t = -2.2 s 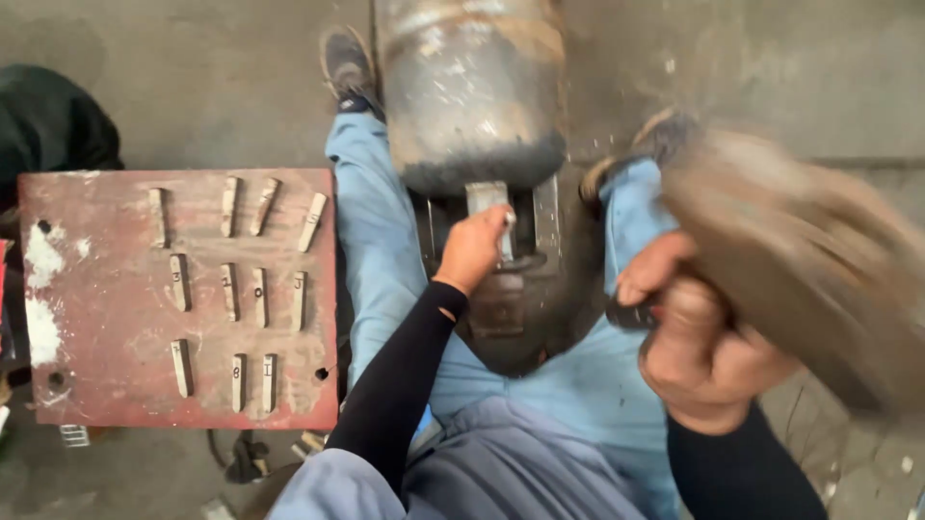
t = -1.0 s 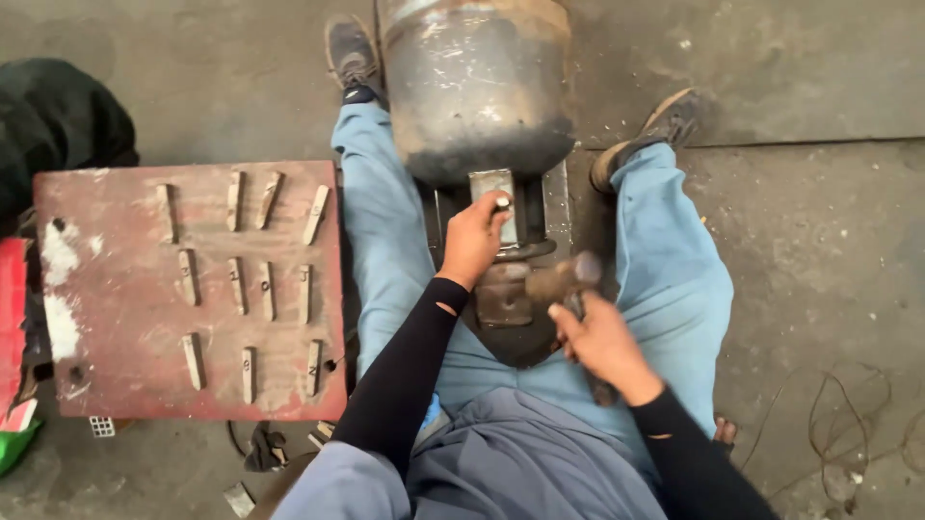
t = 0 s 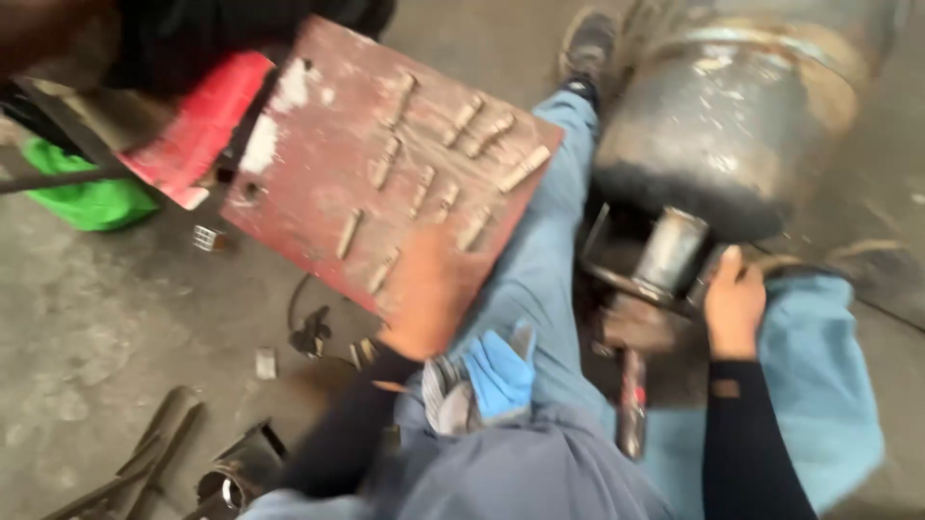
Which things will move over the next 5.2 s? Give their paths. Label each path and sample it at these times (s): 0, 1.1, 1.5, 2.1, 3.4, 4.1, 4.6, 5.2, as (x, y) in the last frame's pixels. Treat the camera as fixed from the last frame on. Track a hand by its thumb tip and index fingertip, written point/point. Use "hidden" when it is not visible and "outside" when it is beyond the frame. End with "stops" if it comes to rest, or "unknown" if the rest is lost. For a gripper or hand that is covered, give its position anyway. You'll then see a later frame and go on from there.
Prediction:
short-handled sledgehammer: (636, 347) (636, 347) (636, 363) (690, 340) (661, 328) (825, 313) (672, 331) (723, 330)
gas cylinder marked 908: (730, 108) (691, 95) (749, 114) stops
steel stamping punch: (462, 120) (462, 120) (462, 120) (462, 120) (462, 120) (462, 120) (572, 175) (691, 235)
steel stamping punch: (491, 134) (491, 134) (491, 134) (491, 134) (553, 145) (694, 244) (468, 129) (500, 145)
steel stamping punch: (523, 168) (523, 168) (531, 185) (713, 223) hidden (526, 164) stops
left hand: (495, 258)/(473, 216) (657, 229)/(624, 217) (517, 187)/(517, 178) (696, 231)/(708, 217) (554, 173)/(561, 148) (675, 253)/(686, 242) (476, 138)/(466, 106) (688, 242)/(694, 229)
right hand: (717, 248)/(719, 268) (684, 249)/(690, 258) (629, 362)/(623, 370) (665, 353)/(678, 351) (646, 341)/(667, 338) (748, 312)/(750, 315) (663, 338)/(686, 333) (694, 341)/(697, 351)

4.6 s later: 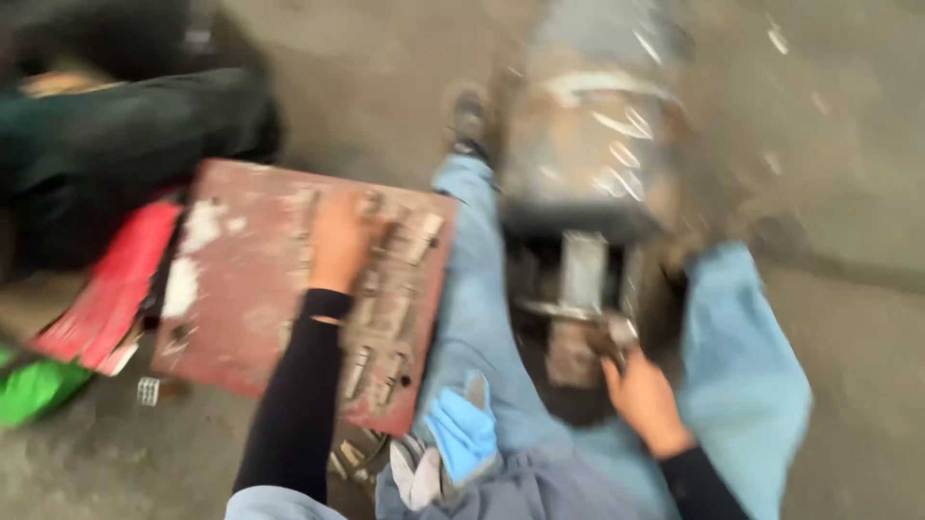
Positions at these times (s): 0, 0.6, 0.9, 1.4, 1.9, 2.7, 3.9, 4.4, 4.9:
short-handled sledgehammer: (616, 341) (648, 332) (871, 355) (640, 329) (624, 328) (635, 307) (630, 332) (663, 337) (635, 285)
steel stamping punch: (305, 214) (305, 214) (305, 214) (423, 227) (550, 241) (571, 255) (340, 184) stops
steel stamping punch: (480, 226) (603, 249) (605, 259) (377, 173) (383, 197) stops
steel stamping punch: (370, 207) (412, 214) stops
steel stamping punch: (378, 281) (378, 281) (378, 281) (378, 281) (378, 281) (378, 281) (451, 264) (606, 249) (598, 263)
left hand: (380, 212)/(362, 187) (601, 256)/(601, 243) (599, 267)/(603, 255) (388, 193)/(380, 173) (528, 250)/(532, 237) (552, 245)/(556, 231) (461, 275)/(457, 254) (607, 263)/(607, 249) (589, 275)/(598, 258)
right hand: (610, 349)/(631, 338) (630, 349)/(638, 356) (733, 336)/(719, 338) (625, 351)/(645, 340) (611, 349)/(627, 344) (619, 331)/(644, 323) (618, 352)/(639, 349) (642, 352)/(647, 356) (634, 321)/(656, 315)

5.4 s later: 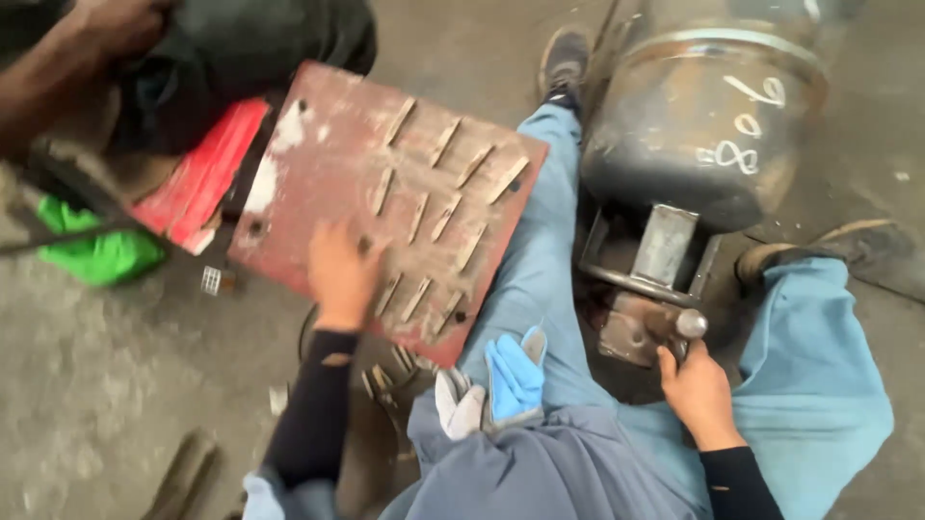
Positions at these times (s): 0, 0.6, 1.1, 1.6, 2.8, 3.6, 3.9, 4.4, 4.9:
short-handled sledgehammer: (679, 329) (672, 328) (894, 310) (705, 321) (680, 330) (698, 278) (641, 325) (657, 350) (657, 350)
gas cylinder marked 908: (704, 104) (704, 104) (704, 104) (704, 104) (704, 104) (704, 104) (704, 104) (696, 95) (699, 36)
steel stamping punch: (470, 247) (470, 247) (470, 247) (470, 247) (521, 239) (662, 252) (483, 227) (489, 271) (489, 271)
steel stamping punch: (386, 295) (570, 266) (664, 252) hidden (390, 293) stops
left hand: (391, 252)/(366, 229) (569, 276)/(568, 260) (661, 261)/(667, 246) (481, 201)/(479, 184) (528, 254)/(528, 231) (646, 266)/(665, 250) (480, 240)/(478, 225) (744, 291)/(748, 263) (632, 149)/(665, 158)
right hand: (663, 352)/(688, 351) (654, 344)/(669, 346) (791, 322)/(775, 337) (683, 336)/(711, 330) (667, 346)/(689, 343) (677, 321)/(701, 312) (639, 337)/(641, 352) (707, 293)/(691, 291) (717, 81)/(727, 74)

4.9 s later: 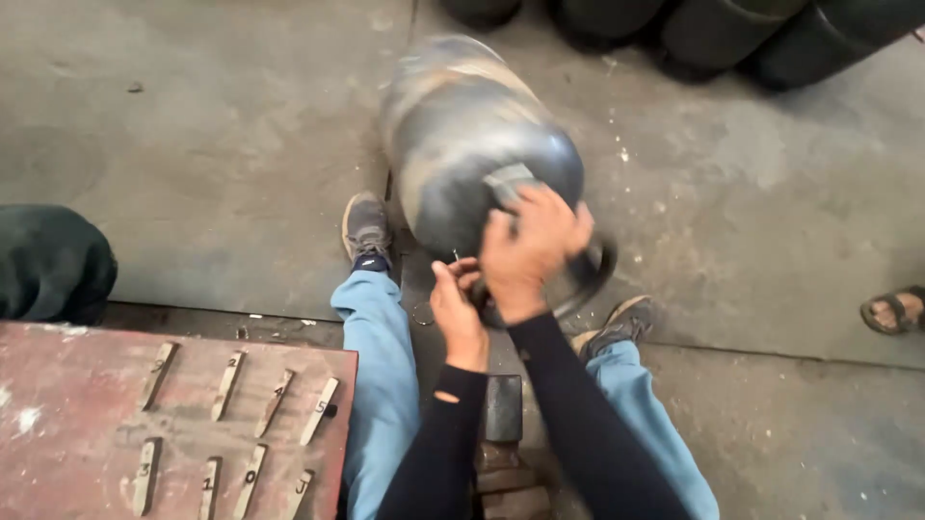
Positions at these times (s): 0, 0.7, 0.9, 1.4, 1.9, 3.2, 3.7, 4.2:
gas cylinder marked 908: (477, 152) (227, 66) (108, 94) outside stops
steel stamping punch: outside outside outside outside outside outside (142, 511) (142, 511)
left hand: (449, 264)/(484, 262) (258, 47)/(207, 3) unknown
right hand: (506, 211)/(513, 203) (475, 263)/(482, 227) (510, 340)/(523, 316) (495, 341)/(512, 309) (572, 395)/(581, 374) (583, 416)/(574, 413) (568, 427)/(559, 423) (563, 428)/(558, 418)

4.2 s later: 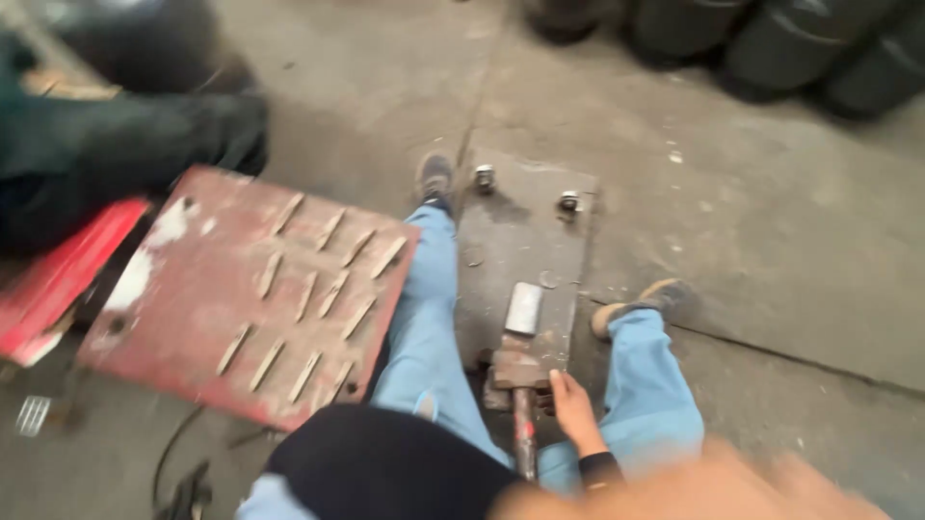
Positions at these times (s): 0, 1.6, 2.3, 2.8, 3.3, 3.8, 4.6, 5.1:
short-handled sledgehammer: (520, 383) (520, 383) (520, 383) (520, 383) (538, 355) (551, 343) (531, 346) (529, 377)
gas cylinder marked 910: hidden hidden (545, 149) (543, 175) (517, 202) stops
steel stamping punch: (303, 376) (303, 376) (303, 376) (303, 376) (303, 376) (303, 376) (303, 376) (309, 357)
steel stamping punch: (338, 383) (338, 383) (338, 383) (338, 383) (355, 348) (518, 274) (474, 273) (325, 373)
right hand: (559, 374)/(558, 377) (573, 356)/(567, 358) (581, 160)/(578, 157) (563, 295)/(553, 314) (534, 364)/(529, 377) (542, 353)/(552, 359) (526, 367)/(544, 365) (530, 382)/(546, 373)

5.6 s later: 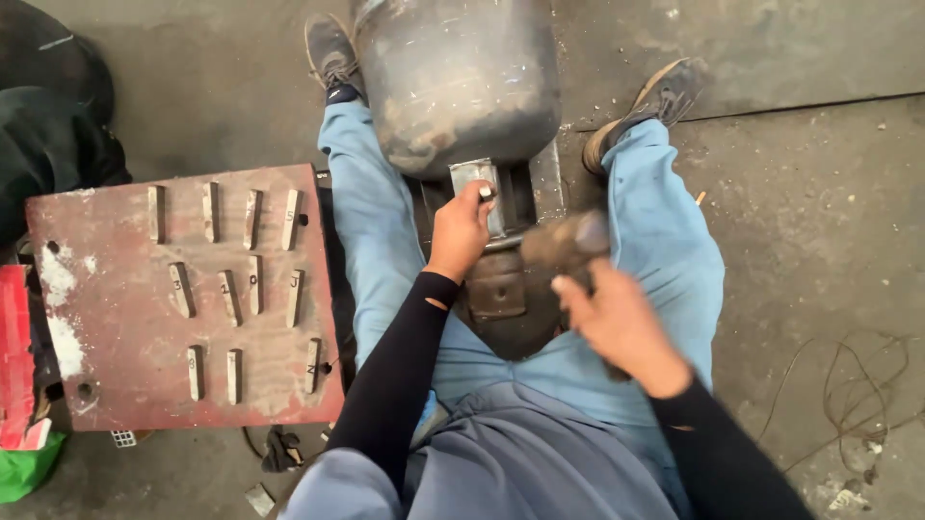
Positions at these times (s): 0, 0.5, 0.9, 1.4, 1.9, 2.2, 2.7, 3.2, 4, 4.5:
short-handled sledgehammer: (568, 253) (494, 282) (508, 290) (508, 290) (508, 290) (508, 290) (535, 259) (555, 264) (548, 262) (536, 269)
gas cylinder marked 910: (458, 75) (458, 75) (479, 52) (479, 80) (453, 90) (443, 62) (456, 60) stops
steel stamping punch: (252, 218) (252, 218) (252, 218) (252, 218) (252, 218) (252, 218) (252, 218) (252, 218) (281, 202) (468, 194)
steel stamping punch: (291, 218) (291, 218) (291, 218) (291, 218) (291, 218) (291, 218) (358, 220) (493, 171) (293, 217) (293, 217)
steel stamping punch: (486, 192) (401, 209) (352, 293) (302, 380) stops
left hand: (493, 202)/(490, 188) (399, 260)/(400, 239) (307, 335)/(254, 316) (442, 194)/(459, 201) (474, 175)/(450, 183) (449, 197)/(433, 200) (378, 235)/(365, 208) (499, 186)/(498, 170) (325, 211)/(309, 207) (475, 204)/(471, 189)
right hand: (560, 284)/(572, 290) (495, 294)/(511, 296) (521, 196)/(541, 204) (508, 162)/(520, 170) (535, 169)/(521, 185) (541, 196)/(550, 198) (516, 292)/(528, 289) (544, 287)/(556, 286) (531, 293)/(551, 277) (527, 293)/(545, 282)

